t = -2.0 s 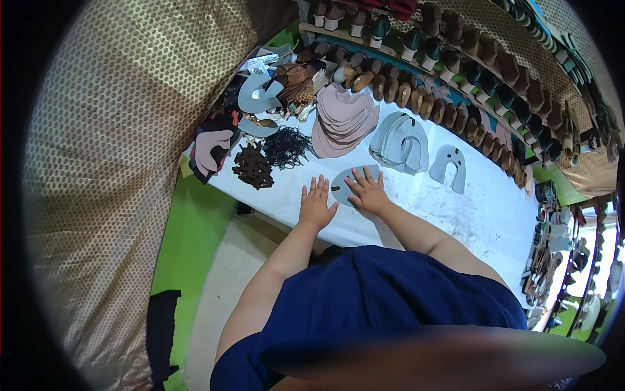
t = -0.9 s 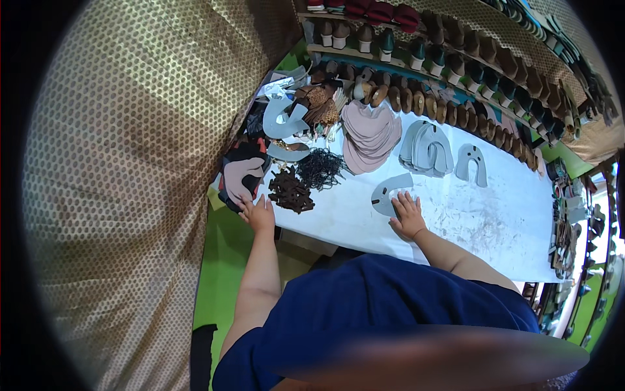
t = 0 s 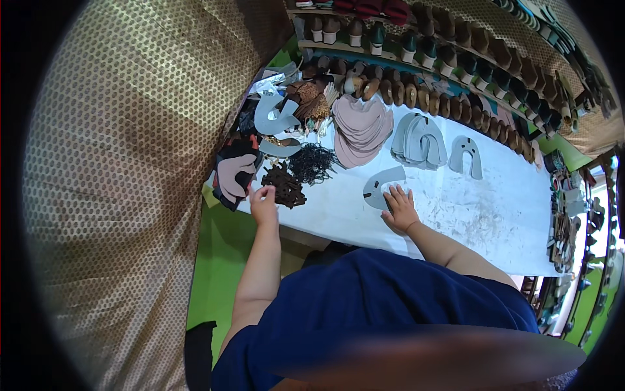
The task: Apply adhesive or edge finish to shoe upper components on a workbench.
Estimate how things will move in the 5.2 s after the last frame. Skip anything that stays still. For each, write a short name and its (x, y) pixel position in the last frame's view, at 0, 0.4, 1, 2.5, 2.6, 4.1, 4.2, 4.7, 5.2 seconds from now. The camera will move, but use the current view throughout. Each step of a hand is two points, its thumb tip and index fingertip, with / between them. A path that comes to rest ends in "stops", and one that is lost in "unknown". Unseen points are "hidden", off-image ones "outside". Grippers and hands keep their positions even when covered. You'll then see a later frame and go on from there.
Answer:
small dark strip: (270, 187) (339, 184) (378, 203) (380, 201) stops
left hand: (272, 189)/(272, 188) (334, 189)/(335, 187) (364, 228)/(357, 198) (368, 206)/(362, 190) (368, 204)/(363, 192) (367, 204)/(368, 202) stops
right hand: (383, 214)/(386, 194) (373, 206)/(373, 192) (378, 207)/(379, 204) (382, 216)/(379, 203) (382, 216)/(378, 203) (390, 212)/(389, 206) (391, 210)/(391, 206) (393, 210)/(391, 204) (391, 210)/(389, 201)

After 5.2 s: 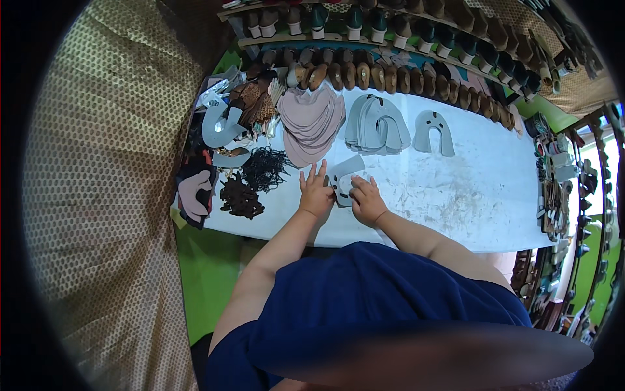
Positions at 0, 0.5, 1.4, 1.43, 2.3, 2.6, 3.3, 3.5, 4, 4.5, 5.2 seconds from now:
left hand: (332, 197)/(330, 196) (337, 198)/(336, 195) (325, 193)/(325, 188) (323, 190)/(323, 184) (284, 227)/(261, 203) (280, 229)/(252, 208) unknown
right hand: (355, 203)/(351, 194) (350, 208)/(345, 198) (358, 200)/(354, 188) (358, 200)/(353, 188) (352, 200)/(354, 184) (352, 196)/(355, 181) (342, 197)/(346, 189) (350, 210)/(347, 193) (349, 215)/(342, 196) (337, 195)/(333, 175) (344, 208)/(336, 188)

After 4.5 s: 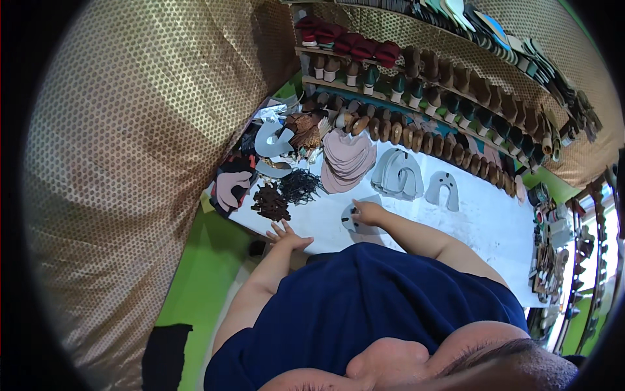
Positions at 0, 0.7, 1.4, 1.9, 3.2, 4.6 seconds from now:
right hand: (353, 225)/(353, 209) (357, 238)/(352, 221) (360, 244)/(356, 231) (356, 229)/(352, 217) (359, 223)/(358, 222) (362, 221)/(360, 218)

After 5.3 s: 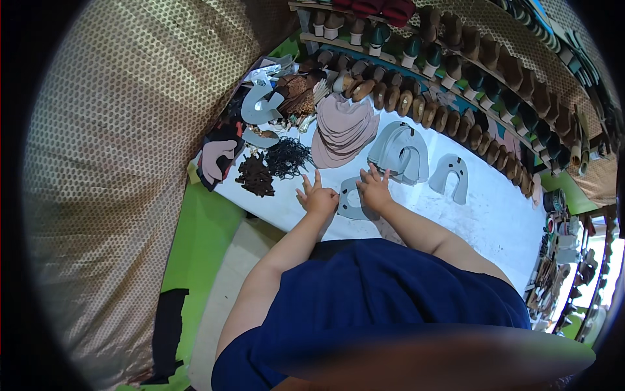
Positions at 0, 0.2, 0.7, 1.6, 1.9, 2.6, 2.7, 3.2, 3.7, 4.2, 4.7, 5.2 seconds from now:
gray U-shaped shoe upper: (347, 198) (337, 198) (337, 198) (337, 198) (337, 198) (337, 198) (337, 198) (337, 198) (337, 198) (335, 194) (377, 195) (443, 195)
small dark strip: (346, 207) (449, 163) stops
left hand: (335, 197)/(335, 196) (330, 194)/(325, 180) (308, 212)/(287, 187) (299, 224)/(282, 192) unknown
right hand: (359, 188)/(359, 184) (359, 192)/(356, 182) (346, 205)/(340, 191) (351, 216)/(343, 200) (348, 209)/(343, 196) (352, 212)/(348, 200) (345, 205)/(342, 192) (346, 202)/(341, 192) (346, 213)/(351, 199) (338, 197)/(334, 194) (385, 188)/(385, 183) (444, 192)/(443, 187)

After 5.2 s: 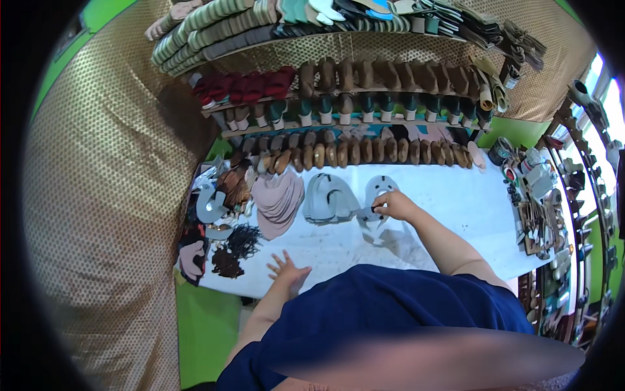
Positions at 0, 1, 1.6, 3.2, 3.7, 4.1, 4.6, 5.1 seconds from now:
gray U-shaped shoe upper: (372, 214) (373, 197) (382, 183) stops
gray U-shaped shoe upper: (331, 186) (331, 186) (333, 183) (275, 256) stops
small dark strip: hidden hidden hidden hidden hidden (224, 271) (232, 261) (268, 255)
right hand: (377, 210)/(375, 207) (366, 181)/(367, 168) (341, 189)/(339, 186) (294, 268)/(286, 252) (297, 264)/(288, 251) unknown

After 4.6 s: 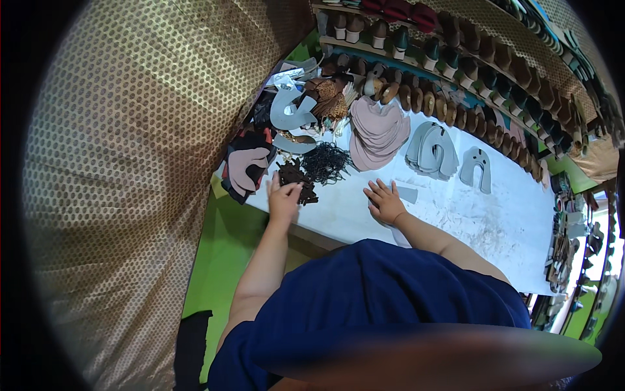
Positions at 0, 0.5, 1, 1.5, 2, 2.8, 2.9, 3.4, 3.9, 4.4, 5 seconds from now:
gray U-shaped shoe upper: (391, 193) (391, 193) (391, 193) (391, 193) (391, 193) (391, 193) (391, 193) (391, 193) (381, 200) (378, 202) (373, 205)
small dark strip: (300, 185) (360, 191) (391, 194) (377, 194) (378, 196) stops
left hand: (297, 187)/(295, 184) (358, 200)/(360, 197) (378, 221)/(363, 200) (370, 224)/(358, 201) (369, 226)/(358, 202) unknown
right hand: (371, 208)/(365, 190) (368, 197)/(366, 191) (394, 195)/(393, 192) (382, 194)/(378, 187) (382, 196)/(380, 193) (386, 200)/(383, 197) (387, 202)/(383, 198) (390, 205)/(383, 197) (389, 206)/(383, 199) (390, 207)/(382, 199) (389, 203)/(384, 193)

